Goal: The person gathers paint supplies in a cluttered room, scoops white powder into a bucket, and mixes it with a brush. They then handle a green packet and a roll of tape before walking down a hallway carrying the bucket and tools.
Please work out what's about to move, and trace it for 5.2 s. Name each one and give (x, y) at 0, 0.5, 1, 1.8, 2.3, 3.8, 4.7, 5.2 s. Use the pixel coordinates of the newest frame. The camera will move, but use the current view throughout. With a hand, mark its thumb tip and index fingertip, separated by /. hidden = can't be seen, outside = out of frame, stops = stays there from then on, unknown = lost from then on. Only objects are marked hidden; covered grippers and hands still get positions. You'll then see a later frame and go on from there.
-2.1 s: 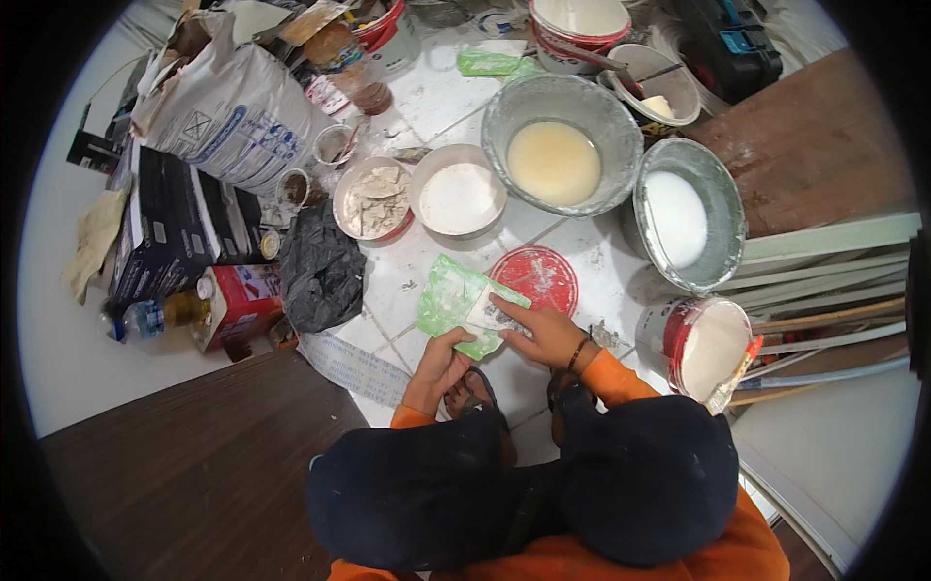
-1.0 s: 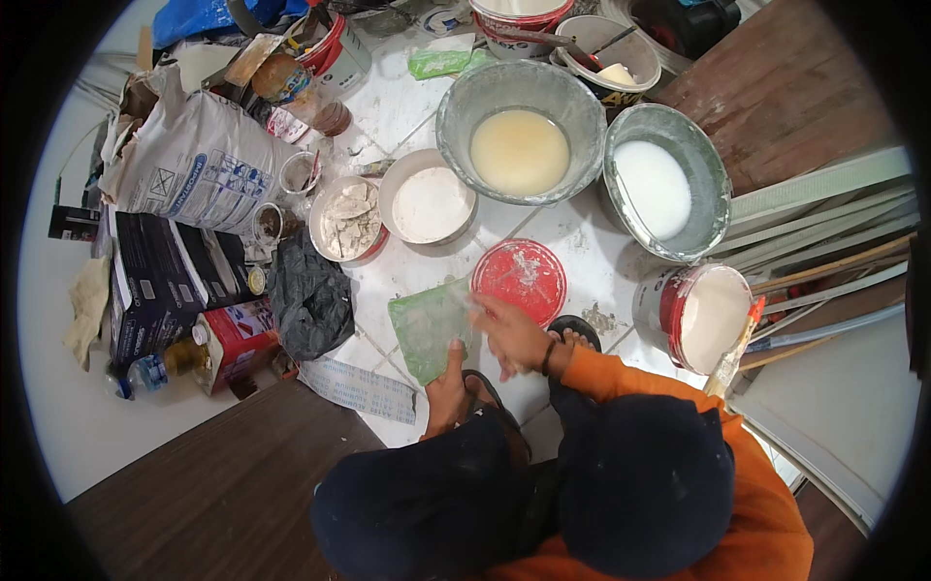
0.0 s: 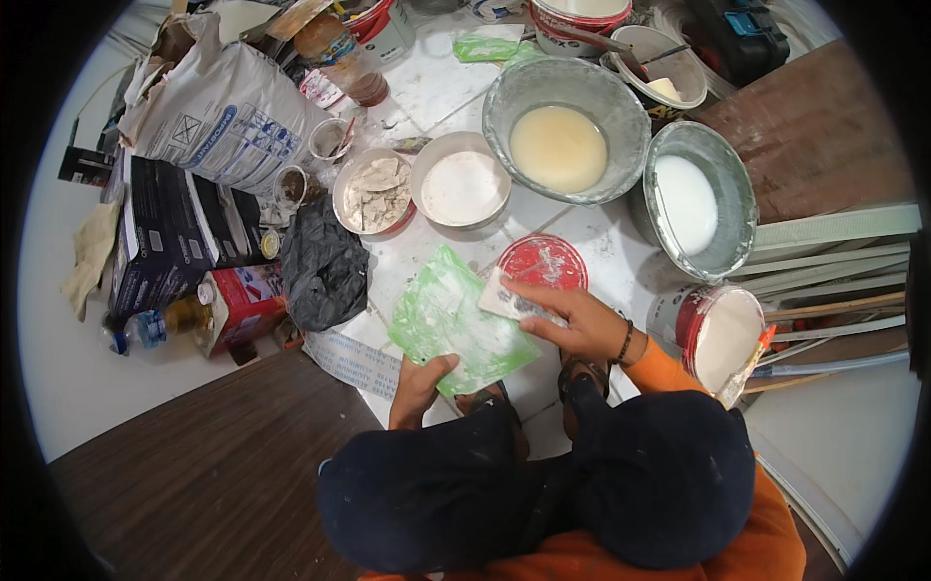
green plastic scraper: (455, 320) (438, 312) (488, 337) (481, 344) (472, 327) (397, 294) (382, 309) (426, 330)
metal putty knife: (512, 299) (514, 310) (527, 239) (486, 290) (494, 288) (453, 300) (425, 377) (425, 312)
left hand: (445, 358)/(441, 317) (433, 350)/(426, 313) (480, 373)/(479, 335) (482, 359)/(479, 337) (473, 350)/(468, 319) (425, 320)/(429, 309) (403, 306)/(418, 295) (425, 328)/(444, 321)
right hand: (528, 328)/(507, 283) (533, 340)/(510, 294) (542, 254)/(525, 236) (498, 310)/(491, 271) (499, 305)/(496, 267) (461, 294)/(465, 251) (449, 398)/(411, 362) (444, 334)/(426, 289)

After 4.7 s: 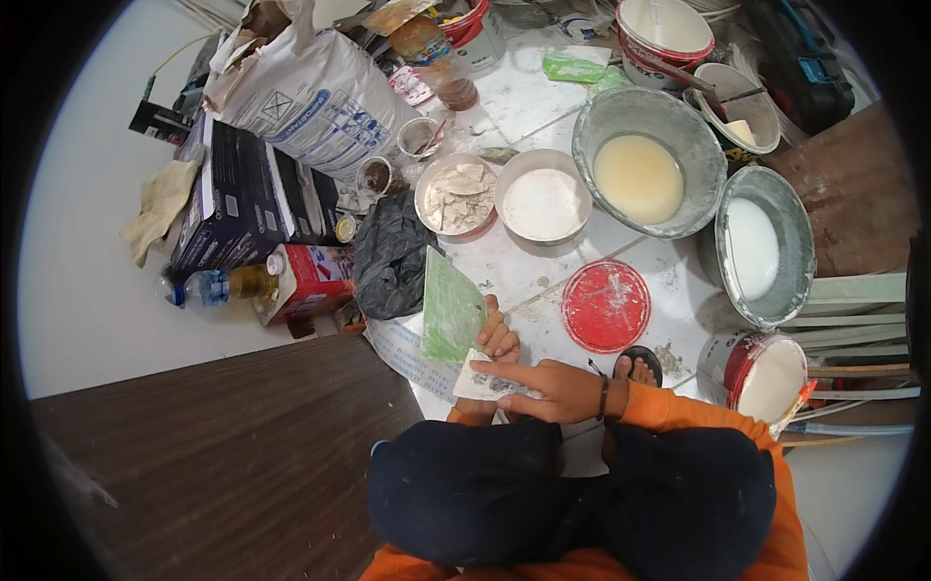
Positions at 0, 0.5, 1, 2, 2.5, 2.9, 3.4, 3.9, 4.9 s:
green plastic scraper: (451, 308) (491, 335) (492, 323) (485, 353) (509, 351) (533, 336) (498, 321) (519, 333) (504, 351)
metal putty knife: (486, 379) (496, 318) (487, 310) (497, 283) (561, 247) (572, 247) (553, 312) (592, 241) (584, 275)
left hand: (472, 309)/(489, 300) (490, 333)/(510, 330) (484, 316)/(508, 316) (499, 352)/(519, 359) (496, 321)/(511, 323) (504, 321)/(501, 301) (465, 319)/(462, 302) (487, 323)/(486, 302) (474, 335)/(473, 320)
right hand: (505, 403)/(475, 363) (512, 341)/(501, 296) (505, 358)/(492, 311) (504, 308)/(497, 263) (573, 278)/(564, 242) (581, 280)/(572, 242) (555, 333)/(551, 283) (565, 270)/(558, 272) (556, 301)/(568, 331)

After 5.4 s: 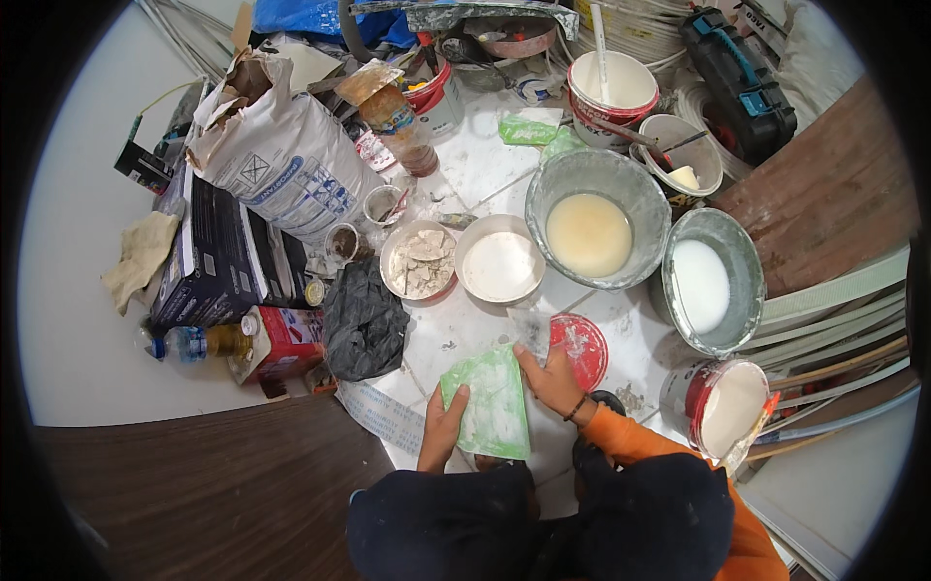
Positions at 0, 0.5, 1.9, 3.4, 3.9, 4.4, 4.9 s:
green plastic scraper: (489, 402) (409, 373) (487, 358) (354, 401) (736, 544) hidden hidden
metal putty knife: (535, 337) (489, 384) (482, 235) stops
red and white paint bucket: (720, 407) (720, 407) (720, 407) (722, 446) outside outside outside
orange-handled paintbrush: (748, 436) (748, 436) (742, 446) (753, 525) hidden hidden hidden
left hand: (464, 387)/(467, 373) (390, 383)/(398, 374) (472, 359)/(470, 350) (331, 389)/(336, 403) (771, 507)/(699, 511) outside outside
right hand: (515, 350)/(526, 372) (492, 405)/(504, 412) (754, 427)/(761, 425) (764, 473)/(754, 480) unknown

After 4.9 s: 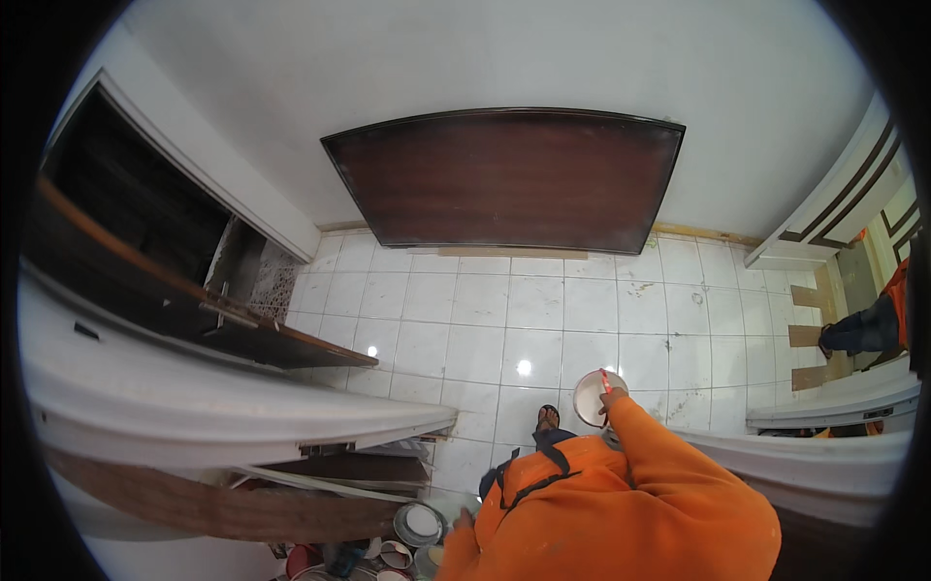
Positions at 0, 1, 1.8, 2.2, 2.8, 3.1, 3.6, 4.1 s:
green plastic scraper: hidden hidden (537, 577) outside outside outside outside outside
red and white paint bucket: (599, 398) (561, 436) (469, 529) (473, 518) (493, 504) (495, 504) (488, 508) (486, 509)
left hand: (463, 499)/(463, 510) (559, 256)/(562, 247) (550, 568)/(549, 563) outside outside outside outside (415, 572)/(409, 572)
right hand: (603, 398)/(603, 400) (560, 435)/(560, 437) (477, 528)/(475, 518) (482, 515)/(482, 507) (503, 501)/(504, 492) (507, 502)/(508, 494) (501, 509)/(500, 502) (502, 513)/(502, 507)

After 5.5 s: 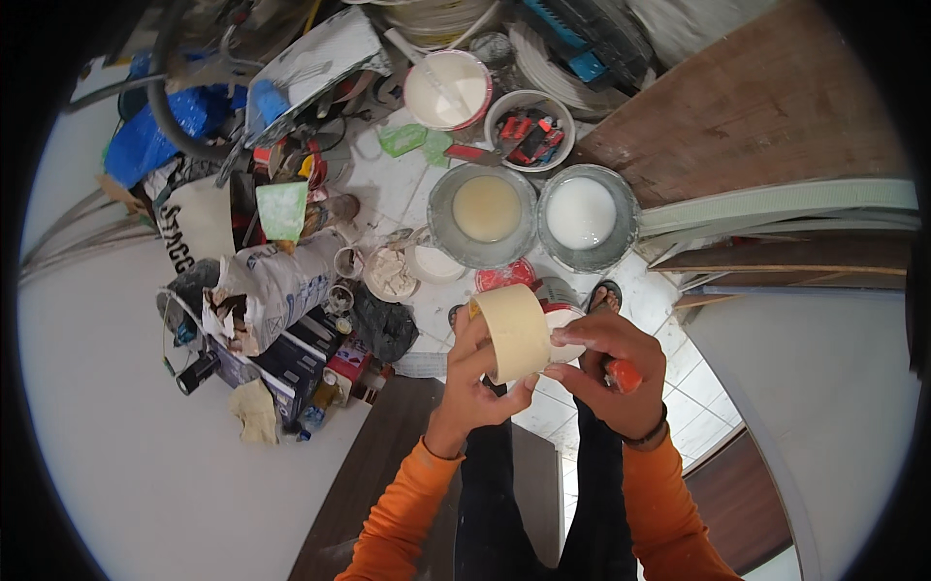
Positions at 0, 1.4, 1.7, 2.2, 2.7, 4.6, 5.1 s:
orange-handled paintbrush: (623, 375) (529, 414) (557, 371) (528, 351) (577, 330) (565, 322) (561, 319)
roll of masking tape: (511, 333) (475, 357) (487, 392) (465, 365) (476, 419) (483, 471) (481, 463)
left hand: (532, 375)/(534, 344) (488, 399)/(455, 360) (498, 434)/(472, 369) (453, 363)/(454, 333) (455, 407)/(465, 394) (481, 461)/(475, 451) (478, 452)/(472, 444)
right hand: (555, 372)/(561, 337) (498, 402)/(505, 387) (521, 378)/(516, 330) (499, 358)/(509, 342) (579, 314)/(580, 323) (577, 341)/(585, 317) (576, 332)/(585, 307)

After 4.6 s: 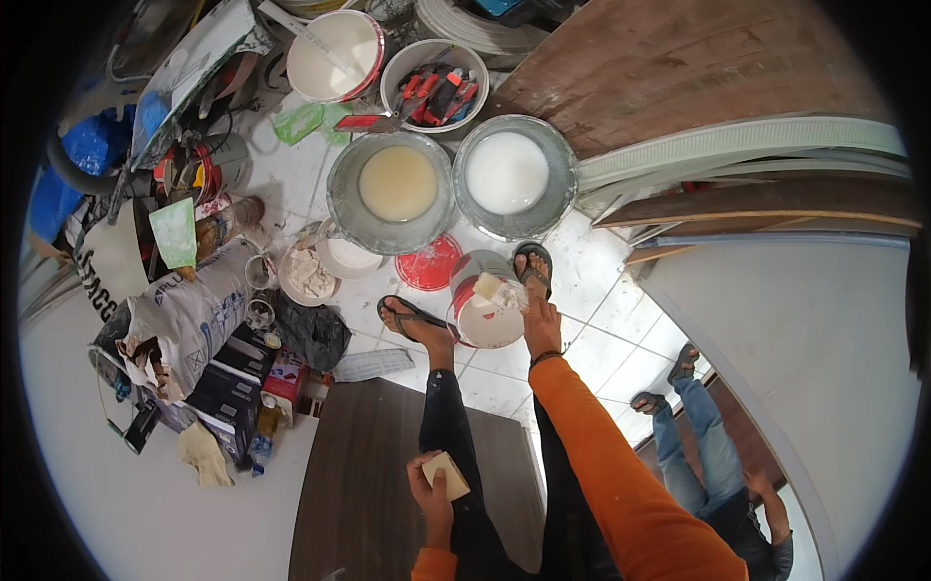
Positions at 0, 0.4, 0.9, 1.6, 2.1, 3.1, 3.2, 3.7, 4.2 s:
red and white paint bucket: (487, 304) (487, 304) (487, 304) (484, 292) (490, 297) (678, 479) (694, 529) (685, 558) (673, 572)
orange-handled paintbrush: (506, 293) (501, 292) (514, 296) (514, 296) (514, 296) (609, 350) (646, 376) (636, 477) (604, 495)
roll of masking tape: (445, 476) (440, 468) (447, 429) (465, 355) (456, 372) (561, 500) (578, 539) (668, 555) (678, 567)
red utility knife: hidden hidden hidden hidden (557, 195) (610, 362) (645, 380) hidden hidden
left hand: (440, 467)/(431, 457) (434, 458)/(426, 449) (443, 408)/(450, 404) (477, 332)/(462, 323) (472, 348)/(462, 345) (594, 475)/(592, 452) (621, 513)/(617, 495) (710, 545)/(695, 530) (696, 564)/(686, 558)
right hand: (523, 312)/(527, 285) (520, 304)/(526, 274) (459, 102)/(458, 97) (452, 98)/(454, 92) (556, 236)/(564, 225) (592, 384)/(602, 349) (614, 416)/(618, 393) (617, 477)/(609, 470) (600, 491)/(584, 488)

